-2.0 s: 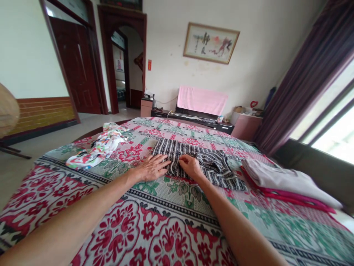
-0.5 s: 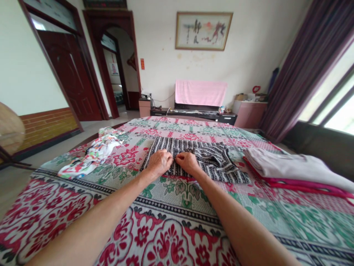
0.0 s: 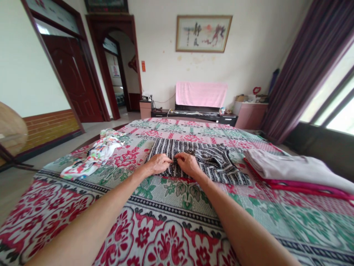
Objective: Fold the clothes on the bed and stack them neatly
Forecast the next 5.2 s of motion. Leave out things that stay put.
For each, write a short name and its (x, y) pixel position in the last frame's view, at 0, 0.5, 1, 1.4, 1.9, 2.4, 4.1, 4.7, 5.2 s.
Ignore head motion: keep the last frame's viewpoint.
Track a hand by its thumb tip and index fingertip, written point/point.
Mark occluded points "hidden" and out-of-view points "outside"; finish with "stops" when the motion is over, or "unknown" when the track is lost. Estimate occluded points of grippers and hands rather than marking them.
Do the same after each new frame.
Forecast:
black and white striped sweater: (198, 160) (197, 160) (197, 159) (197, 158) (194, 158) (193, 158) (180, 162) (172, 163) (178, 163)
left hand: (168, 163)/(173, 163) (168, 162)/(170, 163) (168, 162)/(171, 162) (154, 155)/(149, 161) (153, 157)/(152, 159) (150, 154)/(150, 156) (139, 152)/(139, 154) (142, 154)/(146, 149) (158, 149)/(164, 145)
right hand: (179, 159)/(174, 157) (179, 160)/(171, 159) (175, 160)/(171, 159) (175, 159)/(171, 162) (171, 180)/(167, 167) (173, 169)/(166, 167) (140, 143)/(143, 145) (153, 140)/(153, 138) (168, 134)/(168, 133)

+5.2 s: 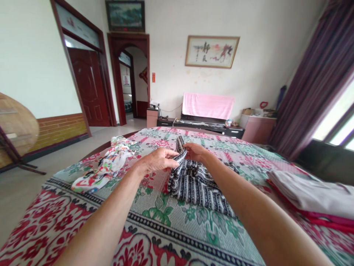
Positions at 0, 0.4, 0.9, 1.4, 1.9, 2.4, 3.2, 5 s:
black and white striped sweater: (197, 181) (206, 185) (203, 182) (208, 186) (211, 182) (210, 181) (197, 183) (185, 181)
left hand: (179, 165)/(183, 160) (201, 181)/(202, 173) (189, 171)/(187, 163) (191, 183)/(189, 170) (188, 178)/(184, 166) (183, 177)/(181, 176) (172, 171)/(170, 164) (159, 162)/(151, 164)
right hand: (183, 147)/(183, 146) (198, 158)/(199, 156) (201, 162)/(202, 151) (201, 168)/(197, 158) (196, 182)/(196, 172) (196, 181)/(195, 171) (210, 168)/(206, 161) (219, 176)/(217, 174)

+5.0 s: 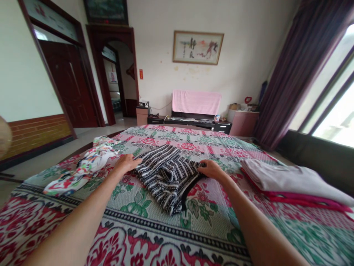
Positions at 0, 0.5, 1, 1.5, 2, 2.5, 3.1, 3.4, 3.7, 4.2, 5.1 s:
black and white striped sweater: (168, 176) (168, 176) (169, 176) (170, 174) (178, 180) (180, 180) (179, 183) (179, 185) (177, 185) (179, 185) (179, 180)
left hand: (142, 159)/(135, 162) (137, 165)/(128, 167) (141, 164)/(138, 159) (148, 159)/(154, 147) (161, 185)/(175, 176) (170, 203)/(179, 190) (181, 173)/(179, 165) (183, 190)/(178, 166) (180, 192)/(177, 167) (179, 195)/(177, 168) (166, 209)/(174, 197)
right hand: (199, 168)/(198, 166) (181, 151)/(183, 154) (174, 156)/(174, 155) (180, 155)/(178, 152) (193, 153)/(193, 156) (198, 158)/(196, 158) (201, 158)/(194, 151) (185, 164)/(181, 159) (185, 164)/(182, 159) (187, 166)/(183, 160) (211, 181)/(199, 169)

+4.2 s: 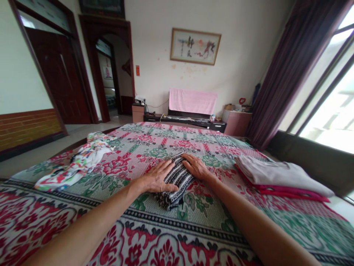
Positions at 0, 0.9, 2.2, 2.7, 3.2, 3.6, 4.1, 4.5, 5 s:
black and white striped sweater: (176, 180) (180, 179) (183, 165) (177, 161) (177, 185) (176, 184) (174, 177) stops
left hand: (176, 189)/(174, 163) (163, 203)/(172, 191) (160, 177)/(164, 175) (148, 159)/(148, 162) (151, 165)/(150, 174) (149, 171)/(149, 161) (147, 170)/(145, 160) (147, 173)/(142, 182) (149, 174)/(139, 180)
right hand: (184, 161)/(181, 156) (207, 176)/(196, 165) (202, 172)/(196, 166) (204, 160)/(201, 157) (199, 163)/(199, 168) (207, 170)/(201, 164) (203, 167)/(200, 167) (204, 175)/(204, 180) (198, 178)/(205, 185)

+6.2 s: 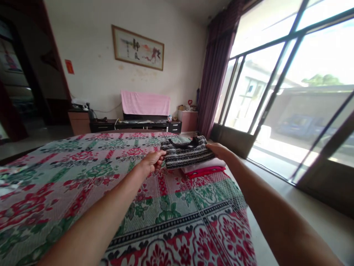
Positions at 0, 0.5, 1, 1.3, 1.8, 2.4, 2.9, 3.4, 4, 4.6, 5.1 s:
black and white striped sweater: (186, 153) (195, 154) (142, 166) stops
white garment with colorful print: (8, 180) (8, 180) (8, 180) (8, 180) (8, 180) outside (12, 222) (34, 218) (36, 215) (92, 191) (90, 193)
left hand: (166, 152)/(161, 155) (183, 155)/(180, 158) (138, 174)/(140, 173) (81, 191)/(87, 189) (30, 202)/(40, 197) outside (77, 190)/(86, 186) (22, 211)/(37, 198) (19, 206)/(34, 199) (55, 194)/(62, 192) (45, 201)/(49, 187)

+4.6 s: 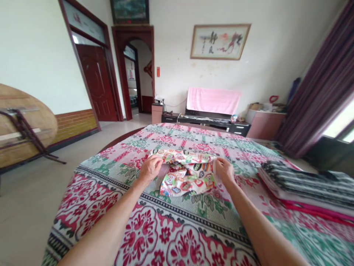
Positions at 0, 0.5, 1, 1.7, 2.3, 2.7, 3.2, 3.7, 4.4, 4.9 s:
left hand: (161, 162)/(164, 162) (155, 163)/(155, 155) (167, 135)/(168, 130) (173, 164)/(173, 166) (161, 157)/(163, 157) (165, 154)/(170, 149) (166, 147)/(169, 147) (151, 151)/(154, 149) (155, 162)/(158, 158) (153, 158)/(156, 155)
right hand: (217, 160)/(215, 160) (212, 166)/(215, 163) (217, 161)/(218, 157) (219, 165)/(220, 159) (219, 165)/(217, 160) (218, 166)/(216, 162) (219, 166)/(216, 162) (233, 160)/(230, 157) (202, 176)/(198, 175) (198, 178)/(196, 181)

